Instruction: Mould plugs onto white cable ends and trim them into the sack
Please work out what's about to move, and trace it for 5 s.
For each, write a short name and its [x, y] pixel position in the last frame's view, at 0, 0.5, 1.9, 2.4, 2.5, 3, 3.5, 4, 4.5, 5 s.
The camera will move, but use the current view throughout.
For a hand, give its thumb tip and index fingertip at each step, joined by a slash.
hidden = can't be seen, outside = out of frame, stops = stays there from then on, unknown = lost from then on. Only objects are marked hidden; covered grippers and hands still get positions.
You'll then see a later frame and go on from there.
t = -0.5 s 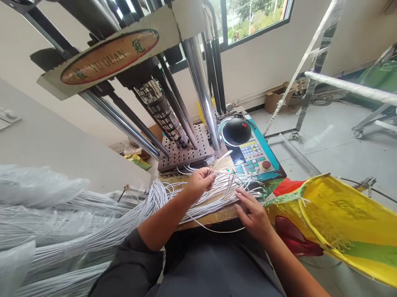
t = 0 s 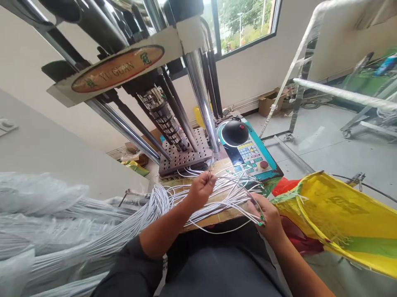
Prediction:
small bunch of white cables with green ends: [211, 174] [205, 185] [245, 197] [264, 195] [265, 197] [255, 212] [247, 225] [245, 221] [241, 225] [236, 219]
left hand: [216, 174]/[213, 181] [213, 183]/[211, 187] [239, 203]/[238, 213] [235, 185]/[234, 188] [239, 192]/[238, 193] [252, 220]/[253, 228] [250, 222]/[253, 227] [248, 228]/[248, 233] [249, 232]/[250, 240] [244, 222]/[243, 237]

